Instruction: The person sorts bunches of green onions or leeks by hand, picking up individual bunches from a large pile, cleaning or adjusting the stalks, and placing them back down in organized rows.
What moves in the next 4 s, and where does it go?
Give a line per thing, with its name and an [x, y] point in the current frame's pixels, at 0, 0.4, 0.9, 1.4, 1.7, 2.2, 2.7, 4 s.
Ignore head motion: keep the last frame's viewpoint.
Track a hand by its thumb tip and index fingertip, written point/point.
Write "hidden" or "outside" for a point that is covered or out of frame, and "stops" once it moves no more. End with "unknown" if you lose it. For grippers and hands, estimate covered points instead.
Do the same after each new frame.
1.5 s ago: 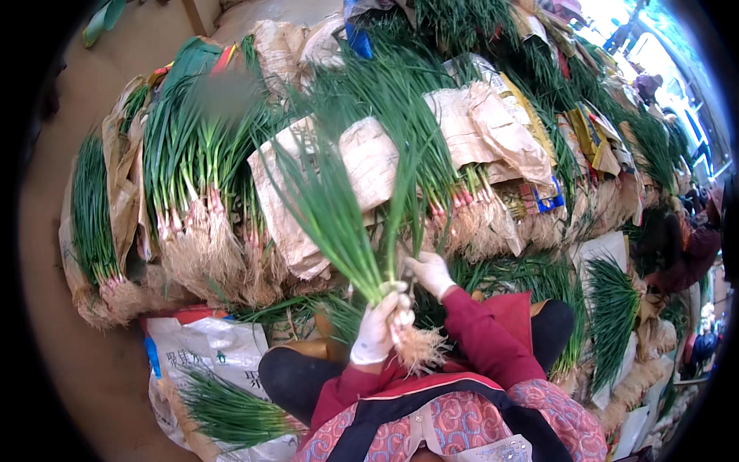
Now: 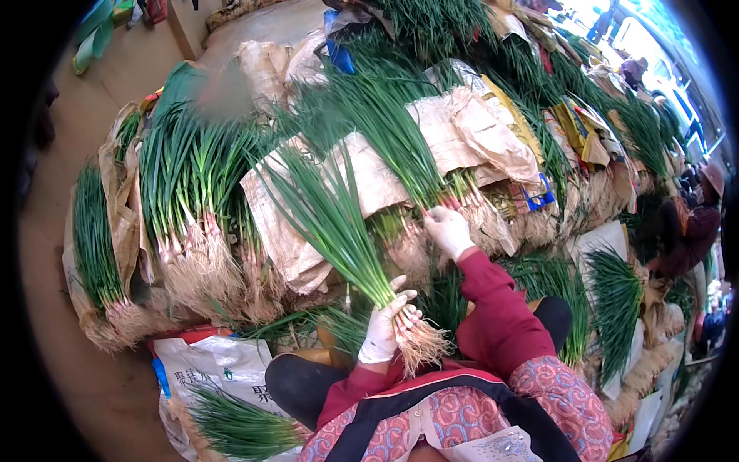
bunch of green onions: [351, 254] [355, 258] [356, 258] [361, 260] [362, 255] [366, 258] [352, 253] [362, 248]
single green onion: [410, 167] [373, 222] [367, 224] hidden hidden hidden hidden hidden
single green onion: hidden hidden hidden hidden [408, 174] [391, 223] [386, 219] hidden
left hand: [402, 299]/[401, 280] [408, 300]/[405, 294] [409, 304]/[406, 298] [407, 304]/[404, 287] [409, 305]/[408, 284] [410, 304]/[410, 298] [406, 306]/[403, 299] [410, 300]/[409, 292]
right hand: [426, 220]/[429, 221] [419, 293]/[422, 297] [413, 279]/[409, 284] [417, 250]/[416, 246] [421, 225]/[428, 227] [428, 314]/[420, 307] [409, 286]/[408, 297] [418, 282]/[419, 297]

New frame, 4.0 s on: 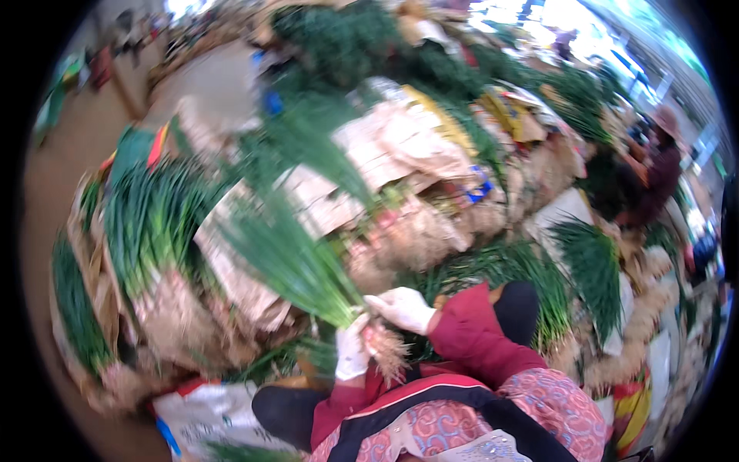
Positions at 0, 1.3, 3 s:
crumpled beige sack: [410, 144] [410, 144] [400, 190]
right hand: [367, 298]/[374, 311] [383, 225]/[386, 219] [384, 228]/[380, 229]

